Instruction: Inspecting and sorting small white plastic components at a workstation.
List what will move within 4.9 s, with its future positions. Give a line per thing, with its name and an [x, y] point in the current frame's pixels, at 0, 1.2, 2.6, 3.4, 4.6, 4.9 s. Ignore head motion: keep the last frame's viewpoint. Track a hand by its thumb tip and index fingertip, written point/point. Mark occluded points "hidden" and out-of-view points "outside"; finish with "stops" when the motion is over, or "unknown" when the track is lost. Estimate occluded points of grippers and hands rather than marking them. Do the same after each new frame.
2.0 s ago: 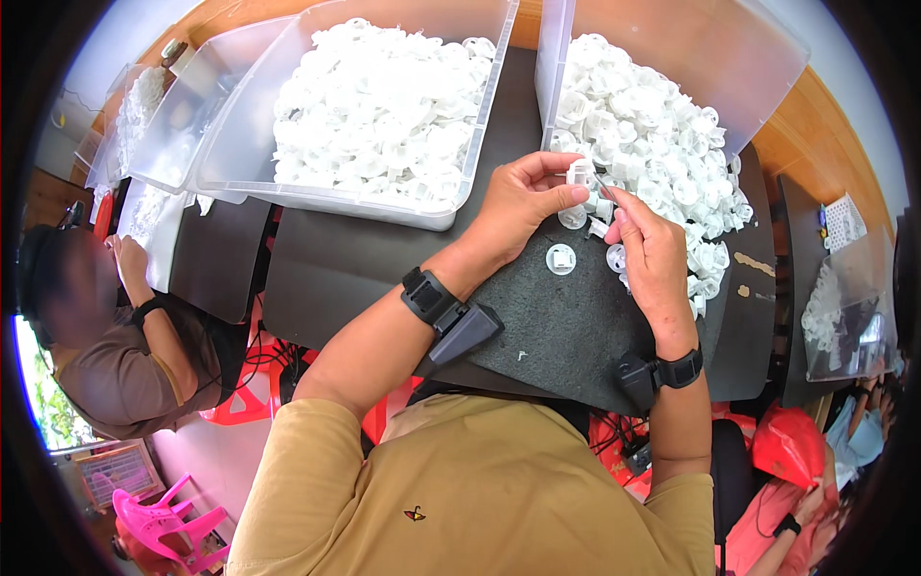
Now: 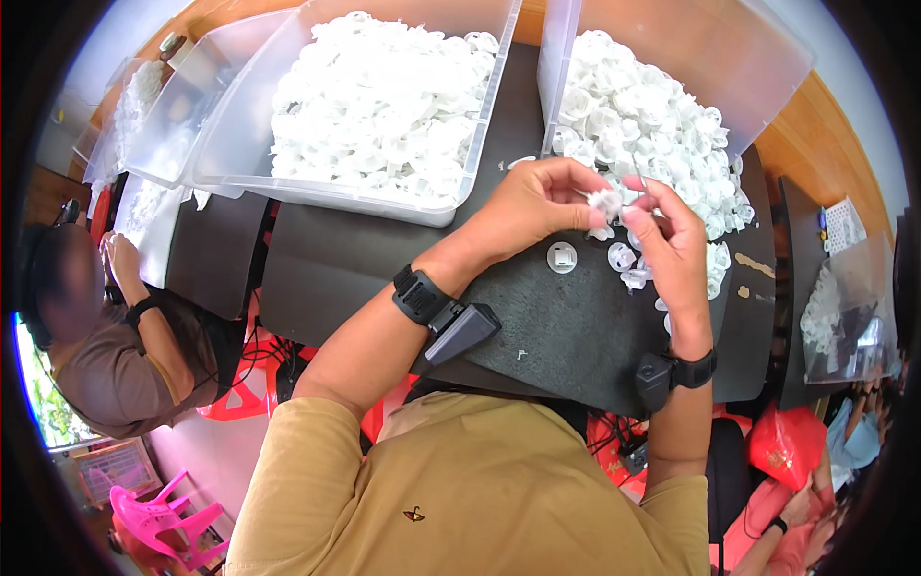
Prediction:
small white plastic component: [610, 202] [581, 169] [585, 178] stops
thin metal trimming tool: [642, 184] [617, 194] [606, 193] [608, 195] [603, 181] [602, 186]
left hand: [598, 211]/[601, 180] [580, 185]/[580, 157] [581, 192]/[581, 165] [583, 193]/[581, 167] [575, 182]/[577, 156] [577, 185]/[581, 159]
right hand: [630, 209]/[624, 188] [635, 218]/[619, 198] [630, 222]/[618, 199] [634, 221]/[622, 197] [632, 227]/[616, 181] [629, 236]/[611, 186]

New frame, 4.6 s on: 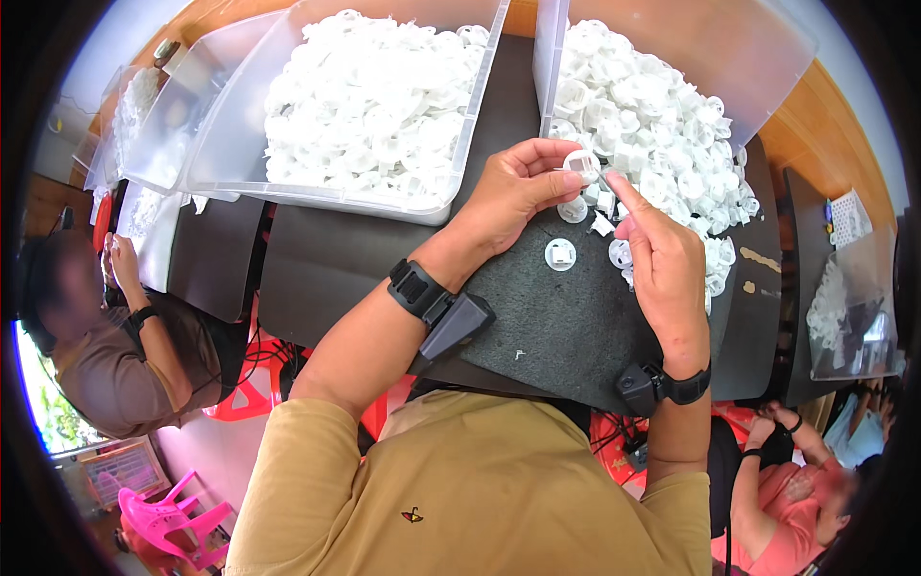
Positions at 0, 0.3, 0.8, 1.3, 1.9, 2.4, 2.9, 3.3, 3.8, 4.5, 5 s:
small white plastic component: [581, 167] [585, 170] [585, 171] [585, 170] [586, 174] [593, 190] [605, 200] [609, 190] [586, 168] stops
thin metal trimming tool: [603, 176] [602, 180] [602, 182] [603, 182] [602, 183] [604, 197] [623, 190] [639, 184] [625, 183] [605, 188] [604, 189]
left hand: [574, 177]/[577, 150] [577, 179]/[581, 152] [579, 182]/[580, 154] [580, 180]/[581, 153] [582, 185]/[582, 159] [587, 200]/[590, 180] [595, 208]/[601, 176] [602, 211]/[606, 180] [584, 185]/[582, 164] stops
right hand: [634, 223]/[617, 176] [631, 232]/[611, 180] [631, 228]/[612, 182] [630, 226]/[614, 180] [631, 232]/[613, 184] [635, 241]/[617, 200] [629, 207]/[631, 189] [624, 200]/[628, 201] [643, 209]/[633, 190] [637, 232]/[617, 190] [632, 227]/[615, 189]

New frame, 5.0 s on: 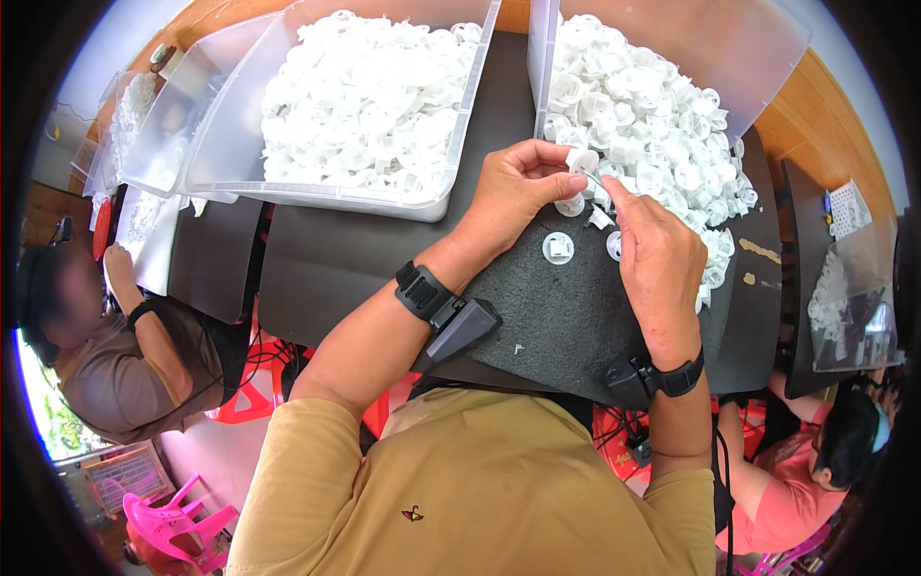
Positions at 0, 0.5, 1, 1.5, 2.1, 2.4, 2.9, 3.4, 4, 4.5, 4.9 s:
small white plastic component: [581, 163] [589, 178] [584, 166] [590, 171] [596, 181] [598, 179] [588, 165] [591, 173] [594, 171] [667, 269] hidden
thin metal trimming tool: [600, 181] [597, 194] [609, 180] [605, 182] [608, 196] [609, 195] [606, 181] [606, 194] [607, 194] [579, 209] [555, 222]
left hand: [582, 181]/[577, 159] [584, 193]/[583, 172] [583, 184]/[581, 158] [587, 188]/[585, 158] [588, 196]/[591, 174] [588, 195]/[589, 174] [584, 181]/[583, 155] [582, 188]/[583, 164] [584, 189]/[584, 164] [631, 261]/[657, 227] [418, 91]/[415, 25]
right hand: [629, 219]/[611, 181] [628, 224]/[609, 189] [638, 215]/[621, 182] [632, 221]/[616, 182] [631, 220]/[614, 192] [631, 219]/[613, 191] [635, 216]/[620, 181] [631, 221]/[617, 190] [629, 217]/[618, 192] [659, 192]/[664, 168] [570, 251]/[571, 222]

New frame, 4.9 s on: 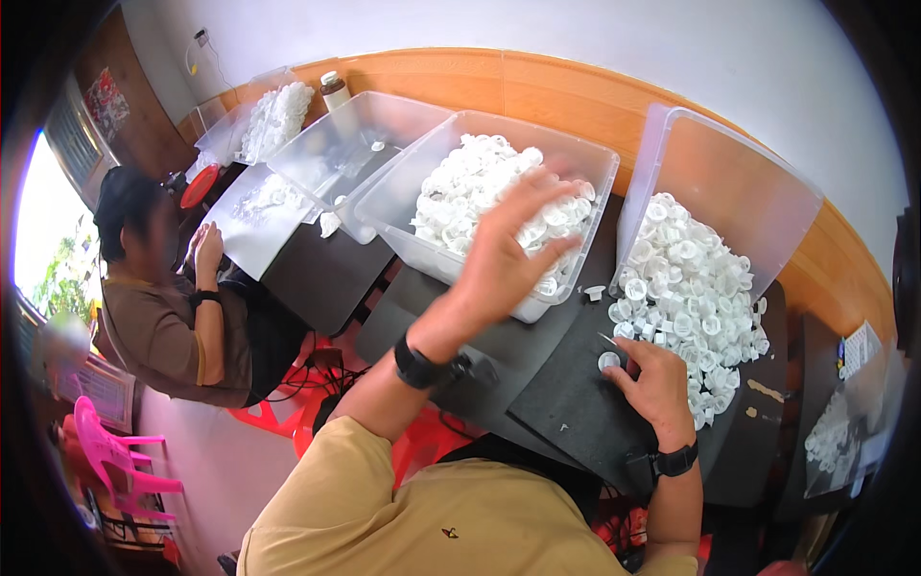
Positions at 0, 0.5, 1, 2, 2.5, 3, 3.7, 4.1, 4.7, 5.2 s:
small white plastic component: [609, 363] [659, 343] [661, 332] [664, 336] [655, 326] [644, 326] [649, 339] [649, 339] [645, 323] [642, 316]
thin metal trimming tool: [613, 343] [653, 332] [691, 320] [684, 322] [683, 314] [672, 322] [669, 329] [670, 328] [668, 328] [659, 318]
left hand: [571, 233]/[584, 196] [639, 356]/[666, 315] [654, 337]/[659, 327] [656, 347]/[659, 327] [646, 332]/[652, 315] [639, 331]/[645, 315] [642, 339]/[646, 317] [642, 334]/[647, 320] [636, 324]/[640, 312] [635, 315]/[639, 307]
right hand: [618, 365]/[624, 345] [661, 349]/[664, 339] [676, 334]/[679, 325] [672, 340]/[674, 339] [665, 326]/[667, 323] [661, 335]/[662, 326] [658, 341]/[661, 340] [657, 338]/[662, 338] [674, 339]/[668, 335] [672, 342]/[664, 315]

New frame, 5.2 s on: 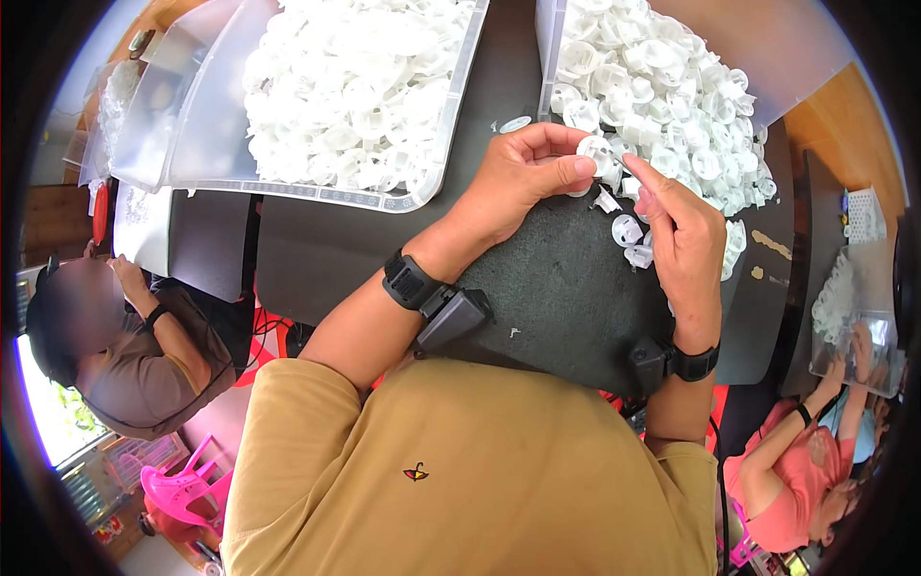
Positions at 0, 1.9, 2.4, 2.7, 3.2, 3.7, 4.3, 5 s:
right hand: [649, 196]/[630, 158] [648, 197]/[631, 165] [642, 193]/[624, 164] [648, 193]/[634, 160] [642, 194]/[628, 161] [647, 194]/[631, 162] [643, 198]/[627, 163] [642, 214]/[621, 168]

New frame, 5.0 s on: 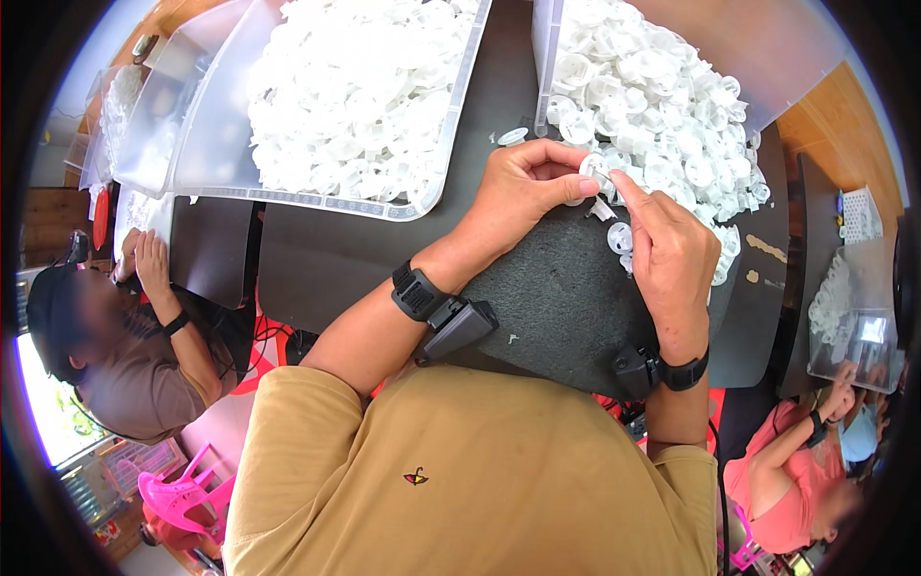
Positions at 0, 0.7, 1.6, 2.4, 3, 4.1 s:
small white plastic component: [596, 174] [609, 203] [589, 168] [591, 175] [592, 186] [587, 160]
thin metal trimming tool: [609, 176] [633, 182] [621, 178] [615, 183] [613, 194] [602, 180]
left hand: [591, 184]/[589, 162] [596, 212]/[601, 184] [583, 181]/[588, 155] [586, 188]/[592, 158] [586, 202]/[597, 175] [582, 174]/[584, 148]
right hand: [638, 221]/[616, 176] [623, 202]/[627, 200] [651, 209]/[634, 182] [647, 217]/[626, 185] [642, 220]/[626, 193] [630, 208]/[616, 183]

